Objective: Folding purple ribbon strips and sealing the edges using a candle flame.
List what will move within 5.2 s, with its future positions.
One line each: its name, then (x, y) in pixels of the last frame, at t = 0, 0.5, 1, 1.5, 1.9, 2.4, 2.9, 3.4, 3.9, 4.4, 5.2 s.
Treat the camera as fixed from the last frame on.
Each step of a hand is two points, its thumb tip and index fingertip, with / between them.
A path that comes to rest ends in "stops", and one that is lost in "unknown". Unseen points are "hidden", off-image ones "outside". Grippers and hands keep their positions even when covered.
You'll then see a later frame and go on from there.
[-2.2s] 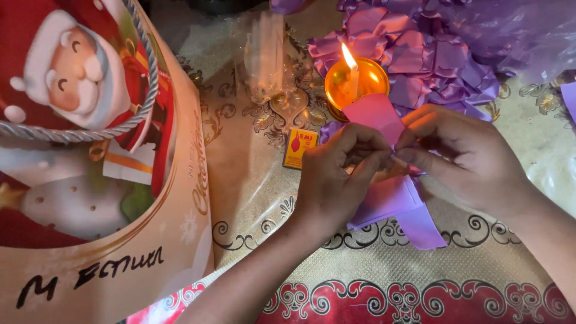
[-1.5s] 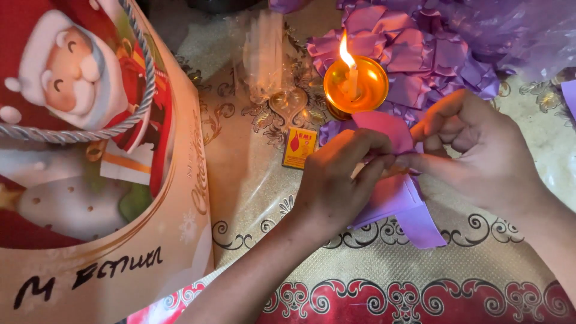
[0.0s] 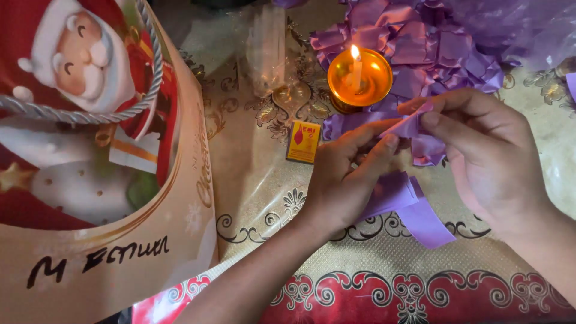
purple satin ribbon strip: (407, 126) (395, 112) (375, 99) (371, 101) (372, 104) (384, 117) (390, 155) (382, 159) (371, 155) (401, 149) (396, 116)
left hand: (390, 139)/(404, 127) (391, 144)/(401, 136) (375, 129)/(392, 147) (374, 126)/(391, 144) (372, 125)/(391, 145) (369, 124)/(380, 127) (421, 175)/(396, 118) (409, 158)/(377, 143) (396, 148)/(368, 132) (381, 151)/(383, 137) (376, 150)/(391, 116)
right hand: (429, 122)/(425, 111) (403, 86)/(408, 85) (374, 66)/(374, 67) (371, 66)/(373, 69) (371, 73)/(372, 76) (391, 113)/(396, 109) (432, 161)/(429, 142) (419, 160)/(416, 152) (410, 162)/(409, 155) (424, 132)/(421, 115) (405, 145)/(406, 132)

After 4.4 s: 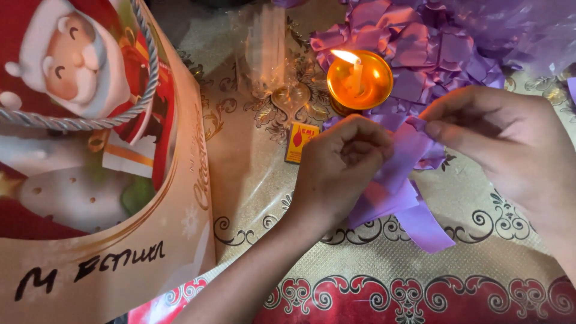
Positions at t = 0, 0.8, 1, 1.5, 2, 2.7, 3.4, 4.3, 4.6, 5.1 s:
purple satin ribbon strip: (405, 151) (400, 117) (404, 119) (408, 119) (413, 120) (413, 119) (404, 149) (390, 124) (406, 145) (398, 70)
left hand: (385, 153)/(386, 139) (379, 152)/(395, 117) (378, 155)/(400, 120) (376, 154)/(404, 123) (384, 141)/(401, 145) (405, 153)/(400, 145) (400, 162)/(385, 121) (381, 138)/(372, 118) (393, 154)/(397, 116) (394, 150)/(395, 129)
right hand: (428, 134)/(425, 117) (409, 147)/(410, 134) (407, 147)/(410, 135) (406, 151)/(417, 139) (414, 147)/(457, 135) (415, 151)/(451, 130) (412, 166)/(441, 142) (415, 150)/(419, 141) (409, 162)/(414, 151) (397, 79)/(407, 78)

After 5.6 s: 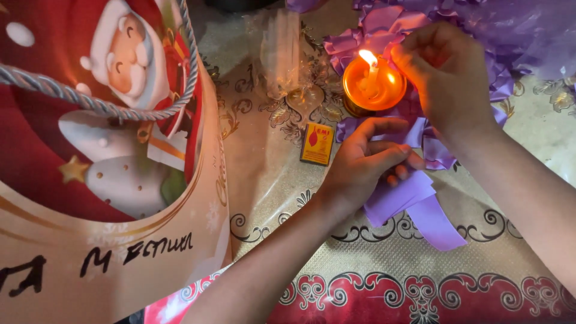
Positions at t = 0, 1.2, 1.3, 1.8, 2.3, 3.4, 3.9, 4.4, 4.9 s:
purple satin ribbon strip: (394, 52) (385, 63) (385, 63) (385, 65) (386, 67) (388, 58) (393, 58) (401, 95) (408, 144)
left hand: (407, 149)/(405, 130) (406, 146)/(406, 129) (406, 145)/(406, 128) (406, 147)/(405, 128) (407, 146)/(405, 127) (402, 147)/(405, 127) (404, 146)/(404, 127) (406, 151)/(416, 127) (422, 143)/(429, 133)
right hand: (397, 53)/(402, 52) (388, 59)/(393, 61) (387, 61)/(393, 61) (386, 63)/(391, 63) (383, 69)/(391, 66) (385, 60)/(392, 63) (386, 57)/(392, 58) (424, 99)/(431, 92) (442, 156)/(445, 140)

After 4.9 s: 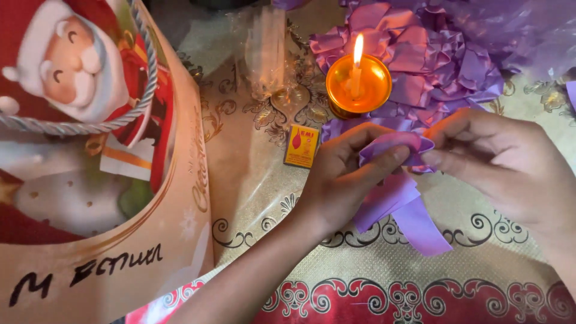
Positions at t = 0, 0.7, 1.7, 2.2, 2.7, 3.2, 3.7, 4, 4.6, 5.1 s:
purple satin ribbon strip: (394, 148) (388, 156) (389, 141) (412, 120) (418, 91) stops
purple satin ribbon strip: (386, 200) (386, 200) (386, 200) (386, 200) (386, 200) (389, 190) (386, 166) (387, 149) (388, 126) (377, 131)
left hand: (405, 150)/(414, 138) (409, 162)/(409, 155) (397, 158)/(396, 153) (399, 158)/(399, 151) (346, 204)/(368, 191) (366, 197)/(365, 200) (361, 157)/(377, 148) (370, 131)/(385, 106) (401, 158)/(412, 147) (407, 157)/(401, 155)
right hand: (430, 161)/(433, 143) (421, 167)/(418, 150) (423, 156)/(423, 131) (444, 142)/(447, 112) (448, 132)/(452, 112) (427, 100)/(399, 66) (422, 159)/(410, 138) (417, 154)/(418, 141) (427, 148)/(433, 129) (422, 155)/(423, 140)

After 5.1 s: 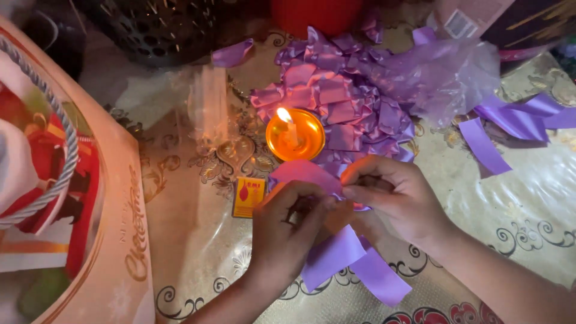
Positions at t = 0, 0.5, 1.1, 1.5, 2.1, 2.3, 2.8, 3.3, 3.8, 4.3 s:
purple satin ribbon strip: (308, 176) (309, 174) (308, 183) (308, 186) (302, 181) (301, 179) (308, 178) (314, 188) (306, 181) (326, 173)
left hand: (333, 201)/(328, 200) (327, 201)/(324, 202) (328, 205)/(318, 210) (332, 208)/(314, 212) (329, 207)/(316, 213) (330, 207)/(315, 212) (329, 210)/(317, 211) (332, 208)/(313, 215) (320, 200)/(312, 201) (328, 204)/(332, 178)
right hand: (348, 196)/(347, 182) (359, 195)/(357, 181) (358, 195)/(350, 179) (353, 203)/(338, 206) (342, 213)/(339, 207) (338, 207)/(337, 204) (343, 206)/(345, 192) (344, 214)/(353, 183) (343, 204)/(337, 195) (353, 165)/(348, 164)

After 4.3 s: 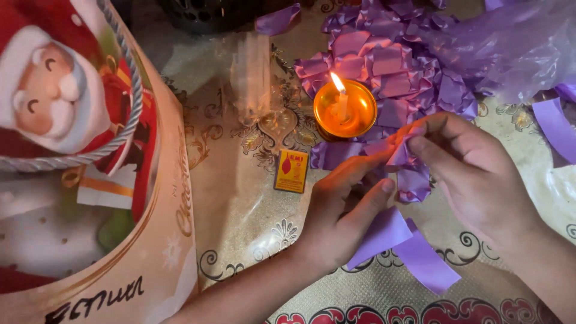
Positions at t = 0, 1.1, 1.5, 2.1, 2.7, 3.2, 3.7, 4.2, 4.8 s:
purple satin ribbon strip: (396, 148) (363, 107) (360, 107) (359, 106) (379, 134) (384, 186) (372, 187) (374, 192) (392, 165)
left hand: (389, 183)/(393, 156) (375, 175)/(365, 124) (372, 173)/(363, 124) (370, 172)/(362, 126) (368, 172)/(369, 155) (397, 197)/(377, 141) (389, 186)/(372, 167) (381, 182)/(363, 169) (371, 174)/(379, 161)
right hand: (416, 144)/(410, 142) (358, 92)/(356, 89) (356, 90)/(355, 88) (357, 89)/(354, 84) (393, 107)/(391, 102) (429, 180)/(421, 165) (405, 187)/(399, 175) (396, 189)/(395, 179) (418, 152)/(407, 123)

